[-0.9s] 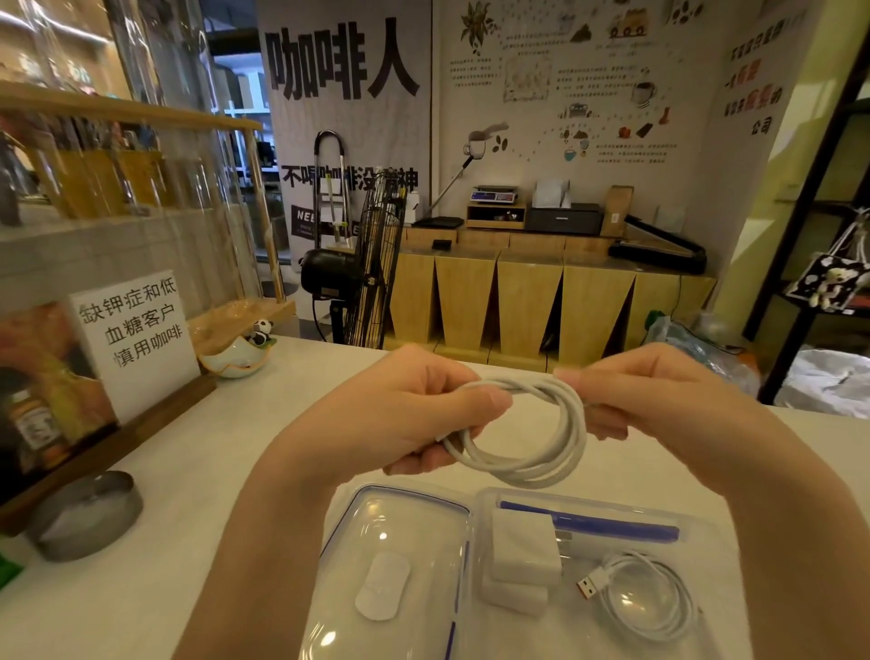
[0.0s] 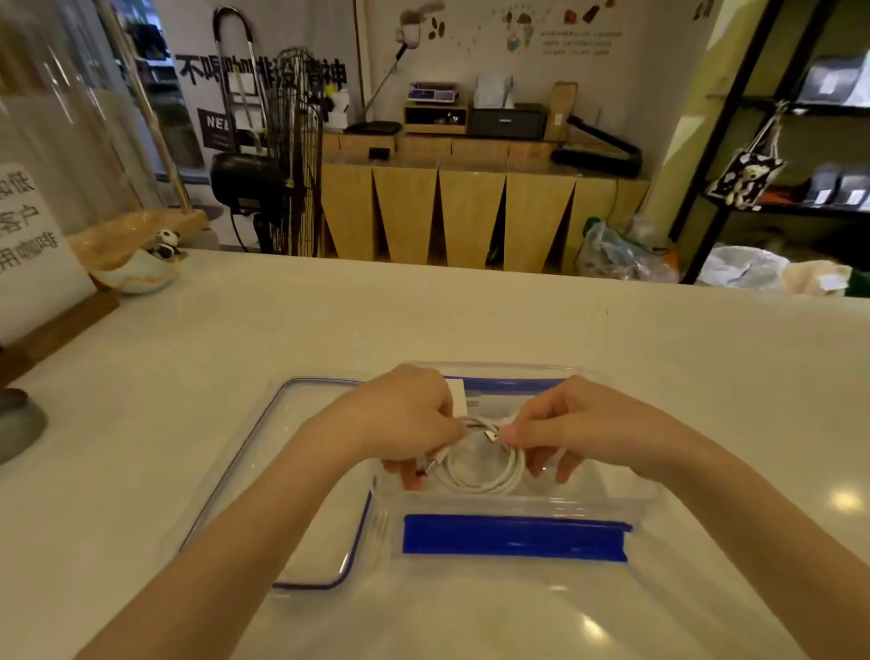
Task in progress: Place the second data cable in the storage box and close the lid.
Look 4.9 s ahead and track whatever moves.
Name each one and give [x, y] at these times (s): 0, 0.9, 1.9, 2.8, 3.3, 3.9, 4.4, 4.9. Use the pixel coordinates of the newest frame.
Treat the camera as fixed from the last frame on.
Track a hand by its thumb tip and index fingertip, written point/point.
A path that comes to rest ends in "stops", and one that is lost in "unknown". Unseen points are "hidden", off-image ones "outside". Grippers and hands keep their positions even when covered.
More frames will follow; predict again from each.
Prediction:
coiled white data cable: [477, 457] [487, 476] stops
clear plastic lid with blue seal: [288, 476] [288, 476] [303, 479] [473, 316] [527, 414] [519, 425] stops
left hand: [465, 423]/[435, 445] [458, 395]/[459, 405] [203, 492]/[208, 477] [417, 357]/[427, 297] [478, 504]/[489, 455] [473, 515]/[482, 472] [490, 545]/[492, 469] [480, 512]/[488, 469]
right hand: [489, 433]/[493, 454] [460, 388]/[470, 398] [344, 362]/[342, 362] [640, 241]/[587, 264] [634, 497]/[627, 410] [620, 486]/[592, 433] [567, 550]/[553, 470] [582, 518]/[556, 473]

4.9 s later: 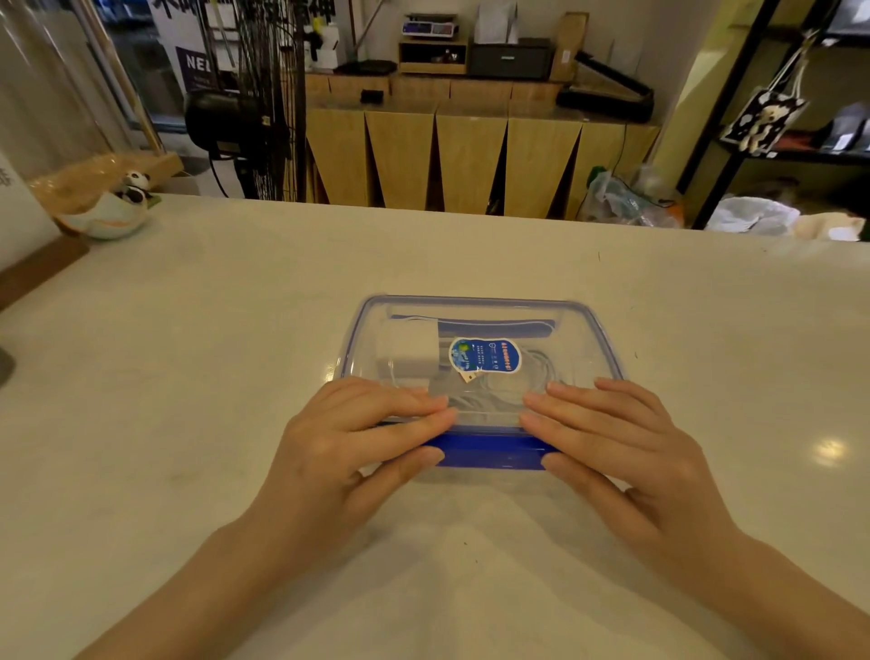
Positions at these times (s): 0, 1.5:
left hand: [440, 443]/[450, 402] [463, 298]/[455, 292]
right hand: [544, 450]/[521, 407] [467, 297]/[476, 297]

